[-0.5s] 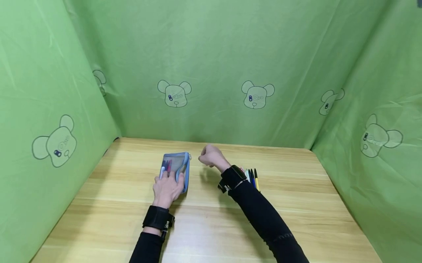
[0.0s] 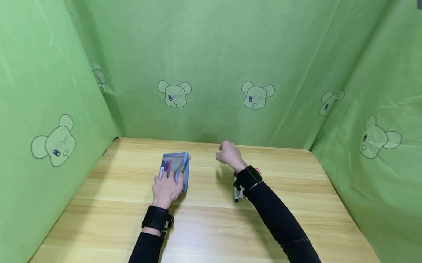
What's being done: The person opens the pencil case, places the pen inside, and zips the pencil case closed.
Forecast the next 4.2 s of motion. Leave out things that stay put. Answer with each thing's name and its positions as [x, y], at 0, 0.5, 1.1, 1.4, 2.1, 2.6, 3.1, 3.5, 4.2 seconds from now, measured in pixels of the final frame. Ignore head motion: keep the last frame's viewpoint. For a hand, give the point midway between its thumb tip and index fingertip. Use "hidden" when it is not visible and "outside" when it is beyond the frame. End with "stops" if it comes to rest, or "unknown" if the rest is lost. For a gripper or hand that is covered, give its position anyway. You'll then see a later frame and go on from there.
white marker with blue cap: [236, 193] [236, 193] [237, 186] [237, 187] [237, 185] [233, 179] [226, 172] [222, 168] [214, 164]
right hand: [222, 152] [236, 164] [238, 175] [237, 177] [236, 175] [234, 170] [228, 164] [223, 161] [216, 157]

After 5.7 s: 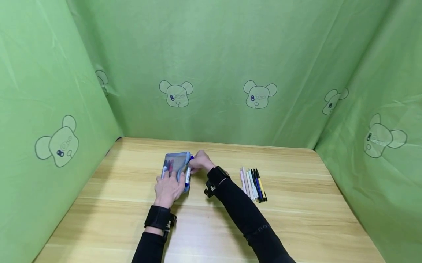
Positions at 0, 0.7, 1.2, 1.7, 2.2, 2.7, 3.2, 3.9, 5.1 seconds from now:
white marker with blue cap: [189, 171] [182, 172] [178, 169] [173, 167] stops
right hand: [194, 166] [186, 169] [183, 170] [180, 170] [181, 172] [181, 173] [180, 174] [185, 173] [195, 162]

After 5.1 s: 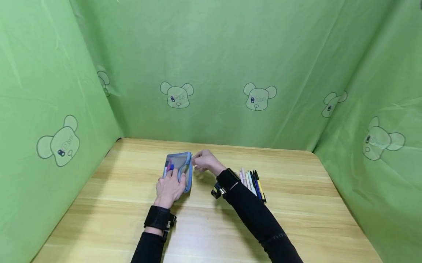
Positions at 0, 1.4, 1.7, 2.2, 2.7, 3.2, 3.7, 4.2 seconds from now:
right hand: [196, 162] [230, 158] [237, 164] [244, 172] [242, 175] [241, 177] [241, 176] [241, 167]

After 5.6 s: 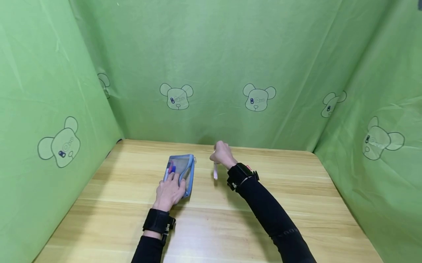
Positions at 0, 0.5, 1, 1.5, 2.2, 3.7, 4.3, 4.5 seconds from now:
pale pink pen: [216, 165] [204, 170] [195, 175] [188, 179] hidden hidden hidden hidden
right hand: [217, 158] [206, 159] [200, 164] [194, 170] [185, 171] [183, 174] stops

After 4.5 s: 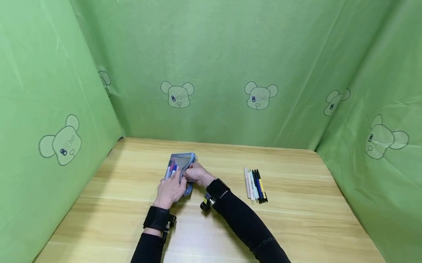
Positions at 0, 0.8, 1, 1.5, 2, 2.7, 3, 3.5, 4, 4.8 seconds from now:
right hand: [186, 174] [197, 161] [200, 156] [213, 147] [227, 145] [249, 155] [253, 162] [251, 169] [249, 171] [246, 173]

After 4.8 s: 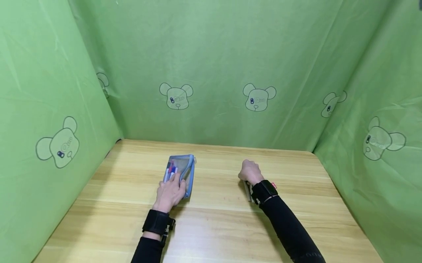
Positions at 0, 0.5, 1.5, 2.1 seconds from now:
beige pen: [246, 187] [244, 182] [229, 158] [218, 154]
right hand: [245, 175] [245, 169] [232, 153] [220, 148]

